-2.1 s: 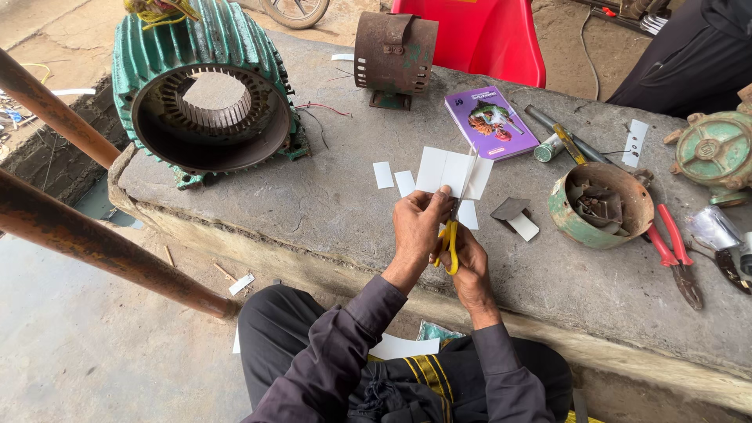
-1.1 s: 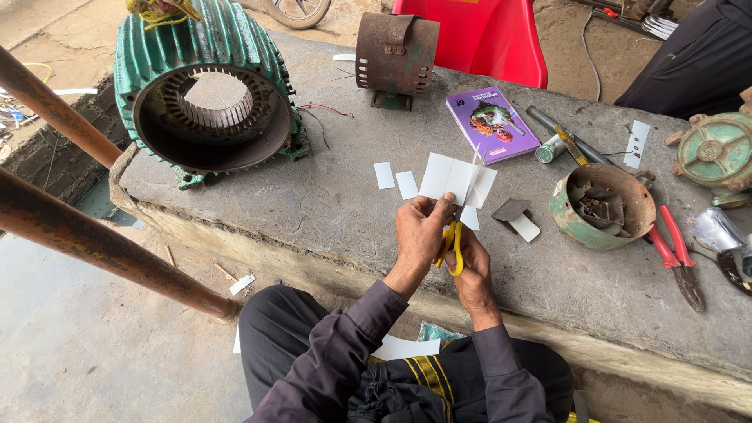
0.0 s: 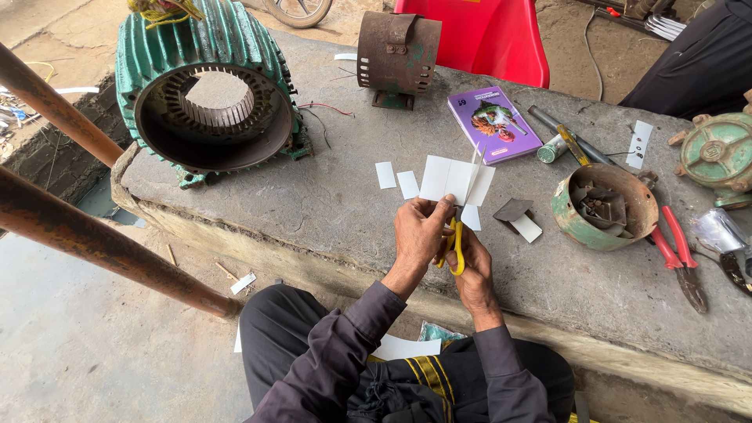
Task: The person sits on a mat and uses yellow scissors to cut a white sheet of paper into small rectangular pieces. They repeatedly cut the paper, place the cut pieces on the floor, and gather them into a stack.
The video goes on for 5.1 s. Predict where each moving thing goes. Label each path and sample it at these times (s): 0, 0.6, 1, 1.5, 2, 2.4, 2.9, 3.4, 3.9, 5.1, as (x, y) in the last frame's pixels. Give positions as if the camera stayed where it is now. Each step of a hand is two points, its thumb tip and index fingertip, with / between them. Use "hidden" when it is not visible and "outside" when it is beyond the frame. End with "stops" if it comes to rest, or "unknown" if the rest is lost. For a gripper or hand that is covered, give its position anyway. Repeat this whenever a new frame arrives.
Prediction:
yellow-handled scissors: (458, 214) (458, 214) (457, 214) (482, 215) (478, 210) (455, 211) (426, 264) (429, 195) (436, 205) (436, 205)
small white paper sheet: (456, 180) (455, 181) (452, 182) (436, 222) (434, 220) (419, 173) (421, 186) (424, 145) (437, 161) (444, 161)
left hand: (447, 200)/(446, 207) (448, 200)/(446, 208) (447, 201)/(444, 208) (434, 240)/(427, 242) (410, 227)/(410, 223) (405, 191)/(406, 189) (406, 207)/(410, 205) (406, 164)/(412, 171) (417, 168)/(419, 173) (424, 172)/(424, 173)
right hand: (447, 256)/(445, 224) (445, 256)/(445, 223) (444, 254)/(446, 221) (456, 238)/(468, 208) (453, 242)/(465, 208) (441, 252)/(445, 208) (412, 314)/(409, 271) (422, 242)/(411, 215) (437, 239)/(421, 208) (434, 241)/(421, 208)

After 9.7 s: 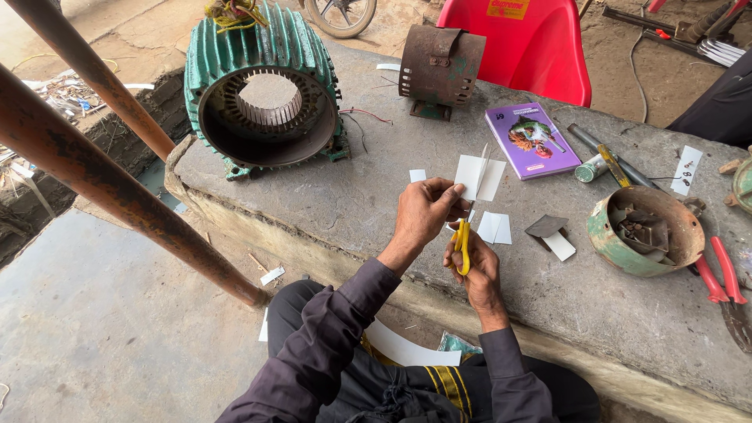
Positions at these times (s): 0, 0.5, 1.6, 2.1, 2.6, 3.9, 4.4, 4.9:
yellow-handled scissors: (465, 219) (466, 218) (519, 237) (531, 394) outside outside (506, 384) (473, 327)
small white paper sheet: (475, 177) (471, 177) (444, 186) (452, 218) stops
long white paper strip: (407, 352) (407, 352) (407, 352) (407, 352) (432, 353) (427, 370) (442, 249) (428, 238)
left hand: (457, 188)/(460, 191) (457, 189)/(460, 189) (430, 196)/(432, 195) (420, 217)/(425, 219) (422, 341)/(425, 325) (413, 363)/(411, 362) (451, 232)/(459, 234) (448, 231)/(469, 218)
right hand: (458, 255)/(452, 227) (456, 257)/(451, 226) (491, 264)/(505, 229) outside/(540, 397) outside outside outside/(499, 386) (463, 373)/(470, 331)

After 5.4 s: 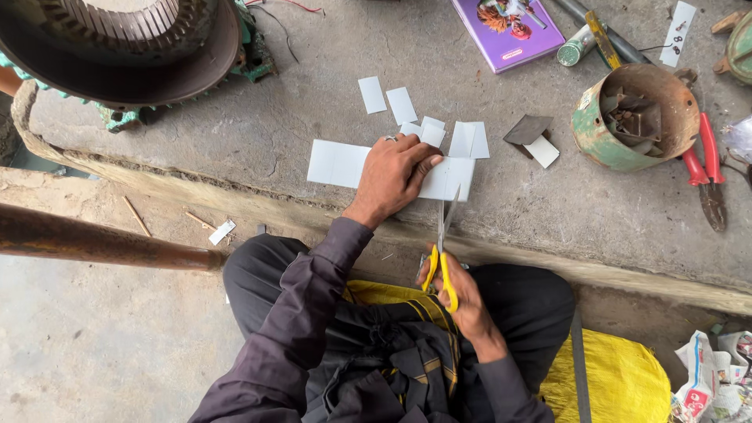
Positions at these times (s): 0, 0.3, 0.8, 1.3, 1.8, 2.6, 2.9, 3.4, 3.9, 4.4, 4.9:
right hand: (444, 293)/(428, 245) (439, 280)/(428, 234) stops

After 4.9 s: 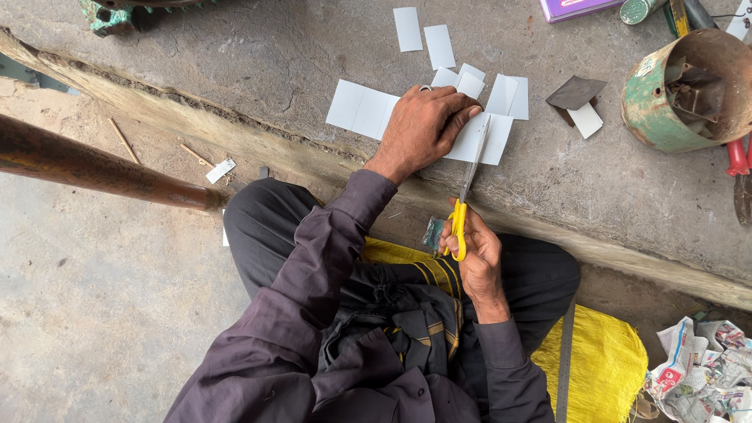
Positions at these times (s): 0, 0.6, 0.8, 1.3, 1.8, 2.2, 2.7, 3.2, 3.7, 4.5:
long white paper strip: (418, 122) (418, 122) (419, 124) (417, 122) (417, 125) (419, 127) (416, 133) (409, 137) stops
left hand: (474, 112)/(470, 110) (475, 116)/(473, 113) (475, 118)/(474, 116) (474, 118)/(471, 115) (471, 110)/(462, 109) (479, 116)/(458, 125) (476, 109)/(458, 125) (467, 116)/(450, 128) stops
right hand: (450, 241)/(451, 201) (451, 240)/(451, 197) (450, 236)/(452, 193) (449, 232)/(453, 193) (450, 234)/(454, 196) (451, 234)/(453, 194) (452, 231)/(451, 190) (469, 240)/(443, 194) (452, 230)/(448, 190) (454, 228)/(450, 189)

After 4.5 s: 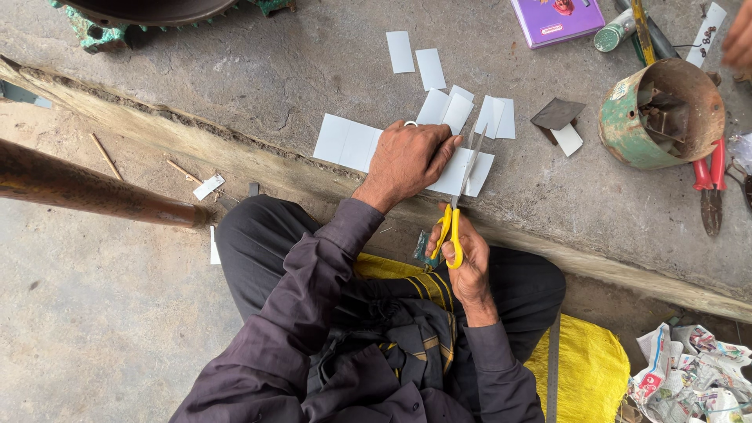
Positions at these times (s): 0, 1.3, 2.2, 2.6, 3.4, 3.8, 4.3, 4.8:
yellow-handled scissors: (455, 202) (536, 223) (478, 198) (468, 89) (460, 243) (444, 243) (459, 215) (458, 214)
long white paper strip: (403, 155) (387, 151) (369, 106) (316, 99) (427, 157) stops
small white paper rectangle: hidden (479, 169) (479, 169) (501, 89) (488, 86) stops
left hand: (459, 140)/(441, 151) (456, 141)/(436, 148) (367, 92)/(369, 94) (294, 86)/(297, 84) (451, 145)/(449, 143) stops
right hand: (447, 244)/(441, 206) (497, 261)/(527, 216) (471, 235)/(500, 194) (472, 139)/(489, 92) (451, 298)/(443, 245) (431, 297)/(432, 246) (453, 258)/(447, 216) (452, 260)/(446, 216)

